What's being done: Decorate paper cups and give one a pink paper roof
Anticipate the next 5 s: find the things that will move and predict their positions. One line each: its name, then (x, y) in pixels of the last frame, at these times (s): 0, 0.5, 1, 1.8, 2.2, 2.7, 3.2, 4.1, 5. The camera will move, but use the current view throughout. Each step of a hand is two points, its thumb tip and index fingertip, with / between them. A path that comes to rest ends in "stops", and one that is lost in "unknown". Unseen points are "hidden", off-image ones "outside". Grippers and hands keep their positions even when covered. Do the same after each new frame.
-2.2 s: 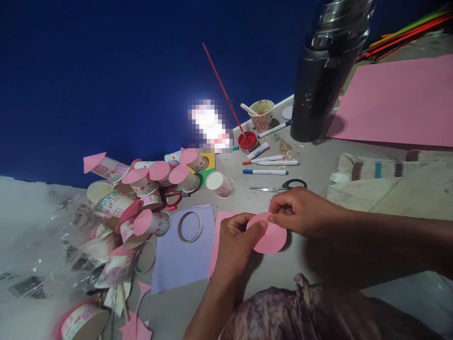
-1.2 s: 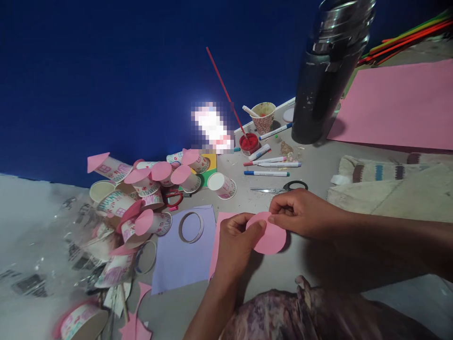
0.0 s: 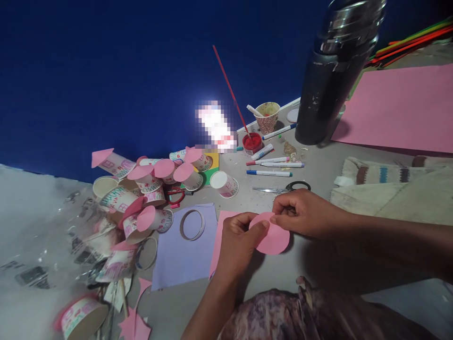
pink paper circle: (270, 234) (269, 232) (268, 234) (262, 224) (258, 221) (270, 224) (276, 227) (276, 227) (230, 220)
left hand: (271, 222)/(269, 228) (268, 221)/(267, 227) (265, 221)/(264, 231) (259, 214)/(261, 221) (256, 209)/(257, 216) (266, 213)/(268, 217) (267, 213)/(270, 220) (272, 212)/(271, 219) (228, 206)/(229, 212)
right hand: (274, 222)/(280, 223) (273, 220)/(278, 224) (271, 221)/(274, 223) (270, 204)/(277, 211) (272, 200)/(277, 207) (270, 215)/(272, 216) (277, 215)/(278, 220) (268, 206)/(273, 208) (288, 165)/(290, 171)

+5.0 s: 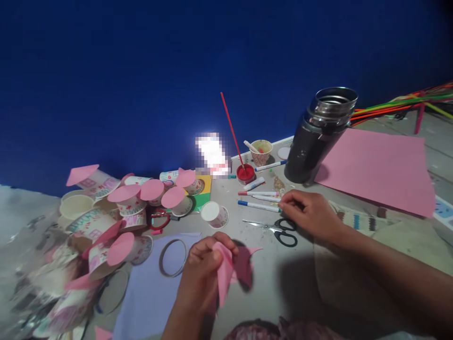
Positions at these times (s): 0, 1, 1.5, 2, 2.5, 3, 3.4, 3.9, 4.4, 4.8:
pink paper circle: (224, 269) (227, 270) (228, 271) (225, 266) (215, 266) (220, 262) (225, 259) (229, 256) (240, 267) (236, 263)
right hand: (280, 208)/(281, 212) (235, 233)/(238, 235) (243, 231)/(248, 238) (246, 234)/(255, 243) (245, 235)/(252, 242) (237, 234)/(247, 234) (237, 231)/(247, 233) (236, 241)/(238, 241) (235, 247)/(240, 247) (239, 238)/(243, 243)

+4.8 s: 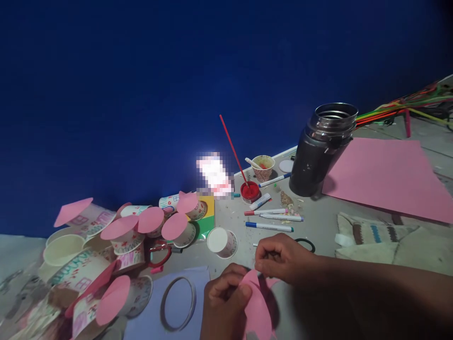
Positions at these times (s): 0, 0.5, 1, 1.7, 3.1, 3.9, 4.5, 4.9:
pink paper circle: (256, 302) (256, 304) (256, 305) (266, 339) (255, 329) hidden hidden (238, 280)
white patterned paper cup: (222, 243) (222, 243) (222, 243) (222, 243) (201, 245) (202, 249) stops
right hand: (255, 268)/(259, 272) (254, 273)/(259, 273) (254, 270)/(261, 270) (252, 251)/(271, 257) (199, 262)/(195, 235) (263, 260)/(271, 255) (241, 259)/(249, 260) (241, 235)/(243, 247)

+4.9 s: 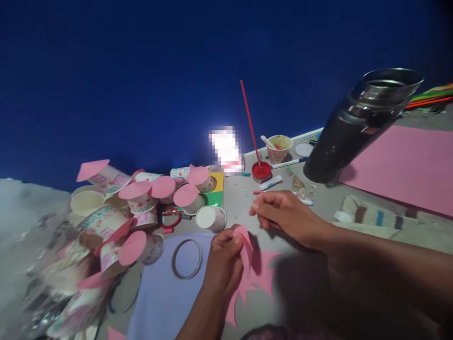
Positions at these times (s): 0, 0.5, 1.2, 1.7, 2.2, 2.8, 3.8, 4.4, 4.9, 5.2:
pink paper circle: (244, 249) (250, 261) (221, 278) (229, 303) (231, 293) (232, 285) (240, 269) (254, 257) (247, 255) (245, 257)
white and blue glue stick: (270, 182) (270, 182) (270, 182) (270, 182) (268, 189) (264, 199) (265, 242) (258, 245) (265, 226) (264, 232)
left hand: (242, 242)/(239, 243) (249, 247)/(246, 252) (229, 250)/(225, 265) (233, 278)/(233, 291) (230, 270)/(231, 283) (234, 263)/(232, 269) (237, 250)/(235, 253) (246, 248)/(250, 253) (239, 244)/(239, 250) (237, 244)/(236, 250)
right hand: (251, 211)/(250, 223) (251, 236)/(255, 242) (256, 252)/(266, 256) (253, 250)/(263, 251) (274, 193)/(271, 195) (264, 200)/(260, 197) (266, 240)/(257, 242) (262, 249)/(256, 251) (269, 225)/(258, 224) (269, 233)/(255, 234)

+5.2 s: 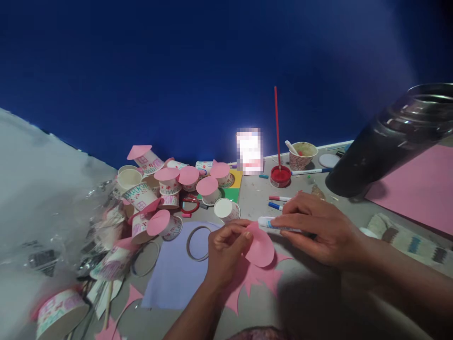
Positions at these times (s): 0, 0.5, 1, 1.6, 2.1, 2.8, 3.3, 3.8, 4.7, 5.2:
pink paper circle: (258, 246) hidden hidden (262, 247) (270, 249) (258, 250) (268, 257) (271, 260) (272, 258) (270, 241)
white and blue glue stick: (282, 225) (288, 220) (289, 213) (281, 230) (276, 238) (288, 202) (290, 234) (286, 234) (286, 237) (296, 218)
right hand: (286, 227)/(272, 225) (287, 222)/(275, 218) (295, 216)/(278, 214) (288, 228)/(272, 234) (283, 240)/(278, 248) (289, 209)/(279, 197) (266, 243)/(264, 236) (269, 240)/(275, 248) (271, 235)/(272, 242) (271, 221)/(277, 230)

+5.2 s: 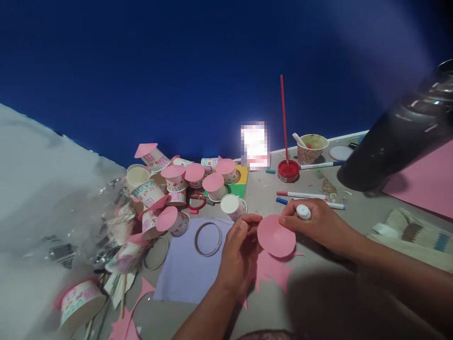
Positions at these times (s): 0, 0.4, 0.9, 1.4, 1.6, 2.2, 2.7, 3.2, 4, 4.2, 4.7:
pink paper circle: (276, 236) (278, 254) (268, 241) (276, 246) (279, 248) (285, 266) (268, 223) (266, 223) (268, 216) stops
white and blue glue stick: (304, 212) (301, 230) (304, 241) (299, 218) (298, 219) (290, 227) (293, 215) (282, 235) (280, 229) stops
left hand: (247, 218)/(259, 219) (265, 237)/(267, 238) (260, 228)/(259, 235) (267, 234)/(265, 239) (267, 239)/(268, 240) (273, 251)/(281, 248) (262, 229)/(261, 234) (259, 229)/(260, 234) (258, 229)/(264, 224) stops
right hand: (277, 216)/(284, 225) (276, 233)/(281, 241) (278, 233)/(278, 238) (275, 224)/(277, 230) (278, 227)/(281, 235) (282, 242)/(282, 246) (285, 219)/(279, 204) (279, 237)/(277, 232) (274, 232)/(275, 225) stops

